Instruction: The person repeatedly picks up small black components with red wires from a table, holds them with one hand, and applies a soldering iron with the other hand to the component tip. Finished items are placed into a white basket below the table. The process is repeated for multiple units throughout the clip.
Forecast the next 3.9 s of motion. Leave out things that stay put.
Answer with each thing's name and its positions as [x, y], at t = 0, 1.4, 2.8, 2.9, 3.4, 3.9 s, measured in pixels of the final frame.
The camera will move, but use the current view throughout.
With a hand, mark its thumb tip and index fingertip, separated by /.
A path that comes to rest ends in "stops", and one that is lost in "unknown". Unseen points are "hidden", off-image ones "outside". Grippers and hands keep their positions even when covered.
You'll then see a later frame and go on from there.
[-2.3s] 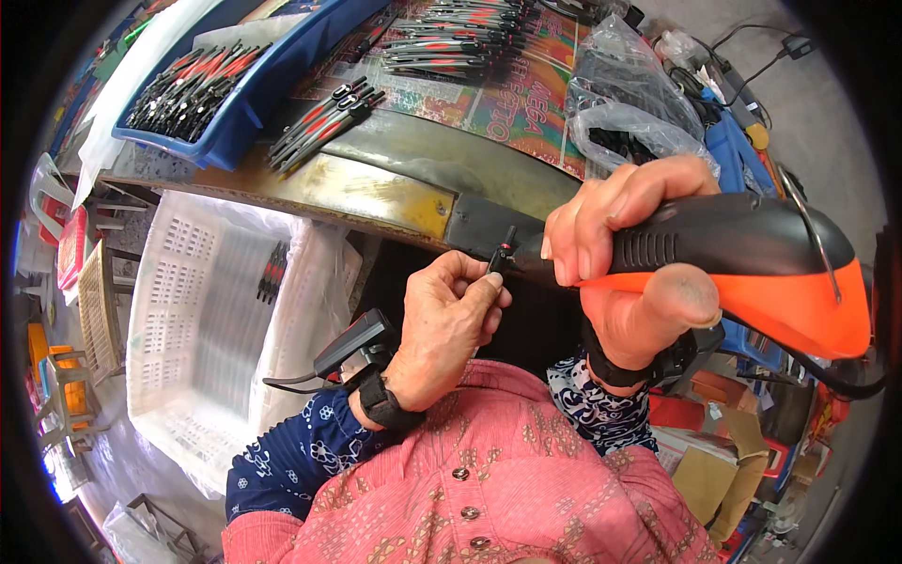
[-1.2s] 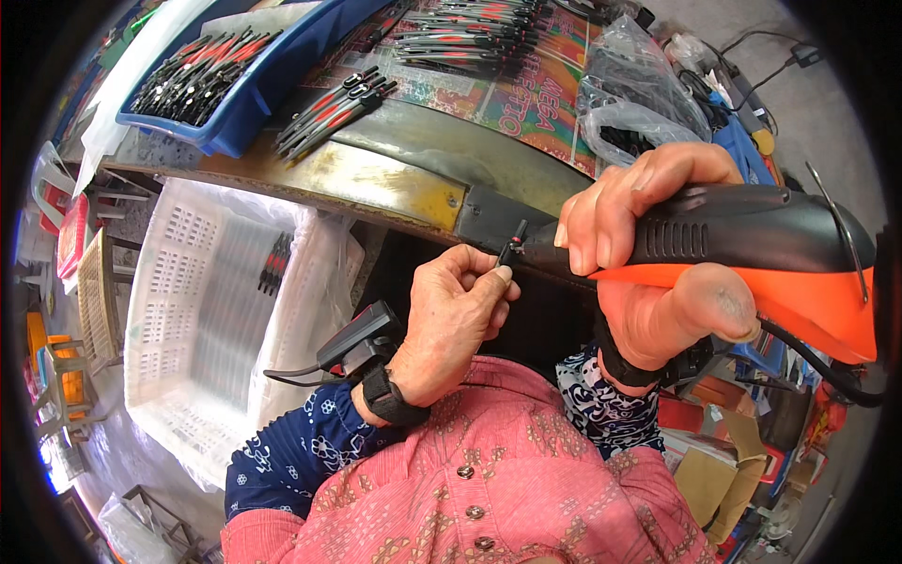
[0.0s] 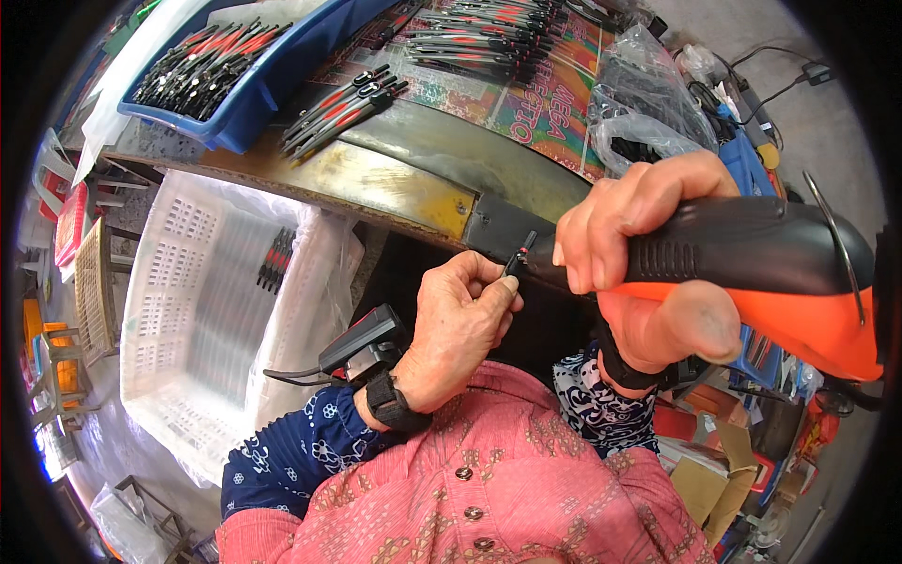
orange and black electric tool: [726, 275] [732, 274] [731, 306] [740, 312] [765, 315] [770, 295]
black and red pen-like component: [516, 262] [516, 262] [516, 261] [515, 260] [379, 146] [388, 107]
left hand: [513, 278]/[511, 286] [516, 277]/[514, 285] [519, 274]/[514, 280] [516, 274]/[511, 281] [387, 157]/[381, 133] [379, 115]/[383, 93]
right hand: [712, 362]/[627, 182] [674, 321]/[610, 177] [727, 384]/[642, 204] [731, 390]/[650, 211] [762, 368]/[693, 235] [751, 330]/[692, 231]

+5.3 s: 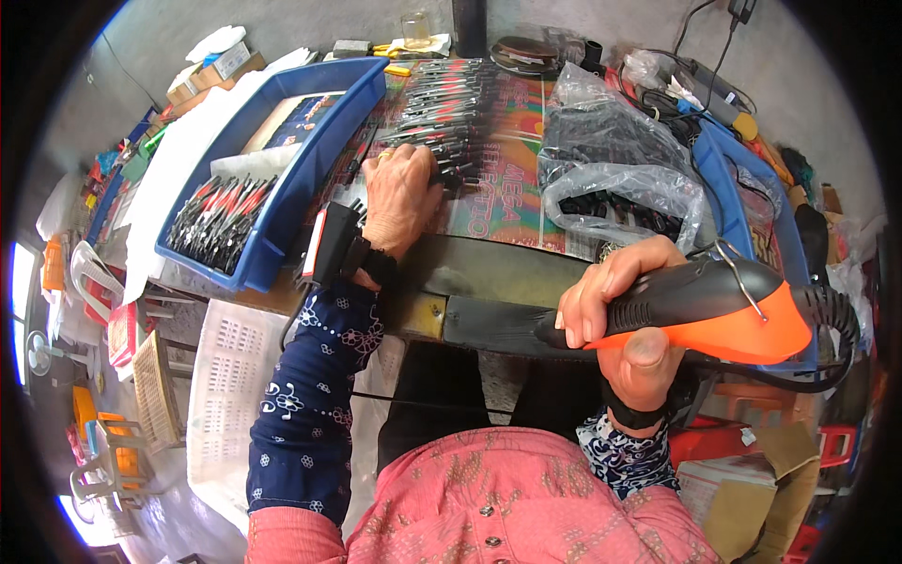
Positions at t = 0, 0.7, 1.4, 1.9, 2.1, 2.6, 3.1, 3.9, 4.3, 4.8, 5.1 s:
orange and black electric tool: [691, 310] [662, 384] [608, 370] [572, 370] [566, 360] [569, 348] [561, 375] [541, 348] [525, 350] [521, 317] [512, 311]
black and red pen-like component: [426, 172] [461, 343] [485, 343] stops
left hand: [434, 183]/[429, 168] [470, 358]/[466, 339] [487, 353]/[488, 356] [490, 356]/[491, 359] [490, 355]/[491, 360] [490, 356]/[491, 361] [490, 354]/[491, 361] [492, 350]/[494, 360] [493, 353]/[491, 361] [489, 356]/[488, 364] [487, 356]/[485, 365]
right hand: [652, 352]/[614, 272] [664, 463]/[600, 300] [593, 439]/[543, 285] [537, 447]/[521, 296] [505, 432]/[512, 292] [539, 416]/[510, 276] [540, 465]/[502, 280] [531, 443]/[496, 279] [504, 445]/[496, 281] [431, 363]/[478, 273] [432, 359]/[478, 268]

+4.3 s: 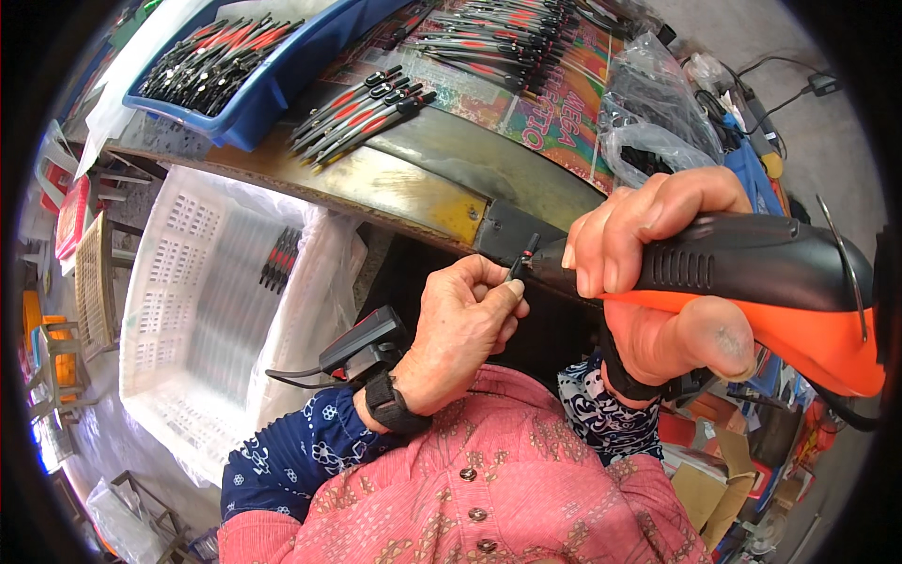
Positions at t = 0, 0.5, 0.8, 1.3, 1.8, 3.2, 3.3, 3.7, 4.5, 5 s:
orange and black electric tool: [733, 285] [741, 247] [730, 237] [745, 294] [754, 311] [726, 292] [730, 292] [727, 291] [710, 271] [705, 236]
black and red pen-like component: [519, 266] [518, 266] [518, 266] [516, 265] [385, 120] hidden hidden hidden hidden hidden
bunch of black and red components: [358, 116] [358, 116] [358, 116] [358, 116] [358, 116] [389, 93] [392, 92] [372, 90] [216, 258] [242, 254]
left hand: [524, 278]/[515, 287] [522, 280]/[517, 289] [520, 281]/[514, 290] [518, 280]/[513, 289] [405, 142]/[377, 114] [397, 118]/[378, 88] [395, 121]/[376, 96] [394, 120]/[387, 82] [216, 241]/[219, 240] [247, 241]/[252, 241]
right hand: [738, 393]/[652, 196] [689, 270]/[624, 179] [701, 264]/[622, 173] [689, 335]/[627, 196] [762, 347]/[687, 236] [758, 317]/[692, 228] [751, 310]/[695, 228] [746, 305]/[692, 229] [750, 277]/[686, 209] [752, 234]/[679, 187]

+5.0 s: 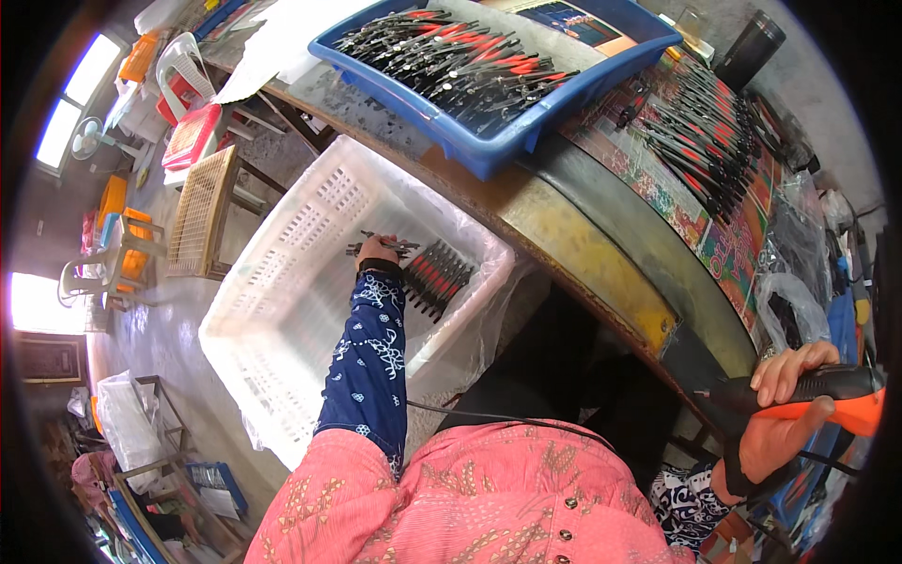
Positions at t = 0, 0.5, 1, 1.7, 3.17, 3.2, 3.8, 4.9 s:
orange and black electric tool: [810, 400] [808, 392] [804, 411] [824, 439] [826, 454] [826, 457] [822, 470] [812, 458]
bunch of black and red components: [385, 247] [383, 238] [390, 229] hidden hidden hidden [514, 299] [514, 299]
black and red pen-like component: hidden hidden hidden hidden [726, 151] [734, 162] [675, 362] [677, 369]
left hand: [387, 233]/[392, 235] [393, 236]/[391, 234] [400, 239]/[386, 231] [579, 206]/[583, 185] [724, 165]/[729, 148] [731, 174]/[736, 155] [670, 375]/[669, 365] [673, 383]/[667, 383]
right hand: [835, 411]/[806, 356] [832, 404]/[806, 353] [824, 427]/[805, 363] [822, 448]/[817, 387] [826, 462]/[815, 401] [826, 466]/[816, 403] [821, 493]/[818, 401] [807, 504]/[807, 389]

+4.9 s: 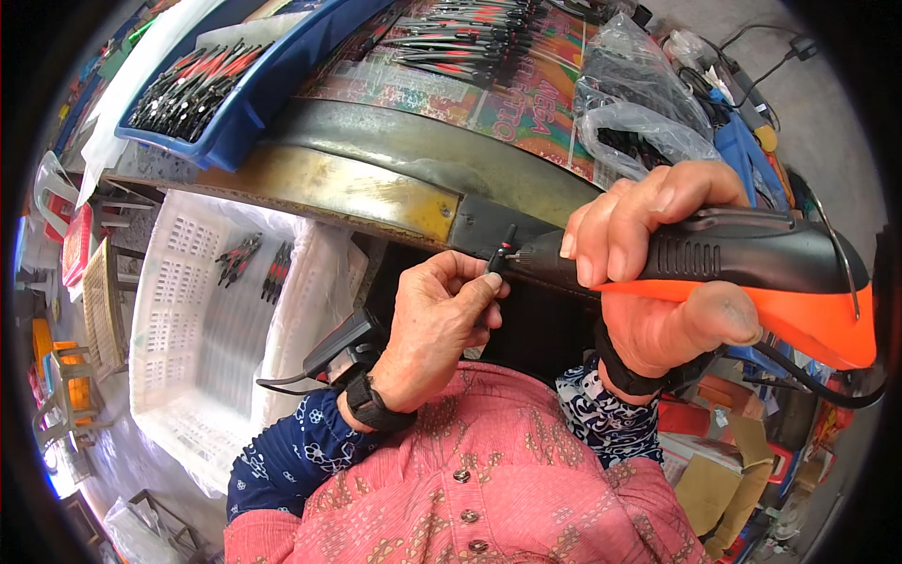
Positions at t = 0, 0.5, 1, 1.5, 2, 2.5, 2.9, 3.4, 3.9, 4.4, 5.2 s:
orange and black electric tool: [722, 276] [713, 278] [709, 264] [723, 271] [708, 264] [703, 250] [689, 193] [707, 254] [781, 315] [774, 280] [761, 249]
black and red pen-like component: [499, 258] [496, 254] [493, 252] [489, 259] [482, 256] [481, 251] [470, 249] [478, 264] [383, 155] [354, 85] hidden
left hand: [498, 275]/[498, 279] [502, 276]/[501, 284] [503, 275]/[502, 284] [502, 271]/[502, 280] [504, 272]/[501, 282] [502, 276]/[499, 287] [501, 277]/[496, 286] [499, 273]/[497, 283] [391, 174]/[385, 149] [355, 95]/[355, 76] [447, 47]/[452, 35]
right hand: [758, 366]/[650, 181] [720, 381]/[622, 192] [742, 357]/[617, 179] [743, 382]/[626, 173] [735, 405]/[628, 176] [705, 438]/[608, 194] [634, 279]/[569, 142] [623, 318]/[562, 172] [785, 392]/[701, 214] [757, 326]/[691, 209] [744, 273]/[687, 200]

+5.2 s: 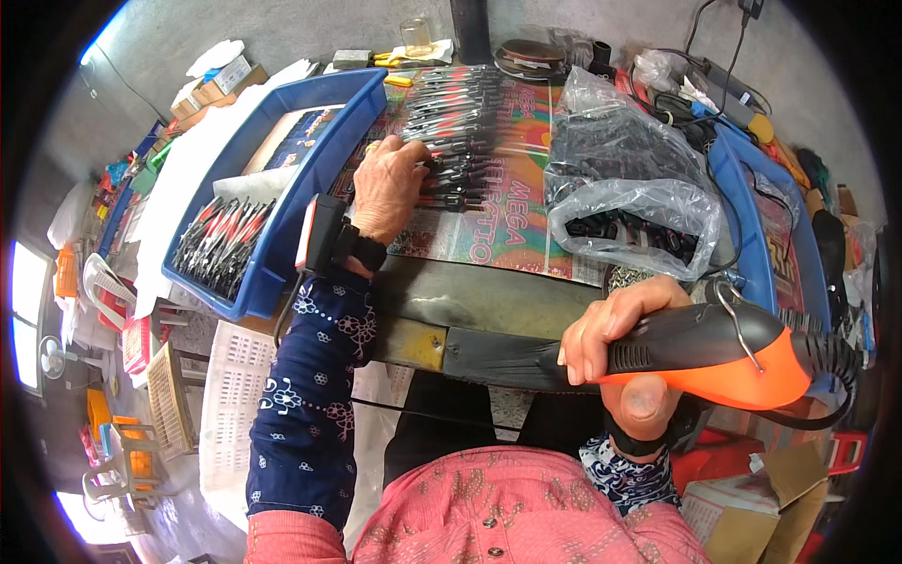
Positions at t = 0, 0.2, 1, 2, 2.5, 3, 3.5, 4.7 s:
orange and black electric tool: [691, 355] [687, 355] [677, 414] [595, 469] [585, 449] [551, 459] [546, 442] [504, 446]
black and red pen-like component: [430, 165] [431, 164] [418, 148] [490, 374] stops
left hand: [422, 168]/[424, 155] [425, 171]/[432, 153] [416, 156]/[415, 135] [490, 383]/[492, 385] [494, 383]/[496, 385] stops
right hand: [638, 408]/[619, 312] [626, 404]/[614, 312] [632, 467]/[617, 334] [569, 534]/[547, 352] [589, 523]/[544, 351] [538, 560]/[502, 398] [511, 529]/[510, 348] [516, 553]/[473, 370]

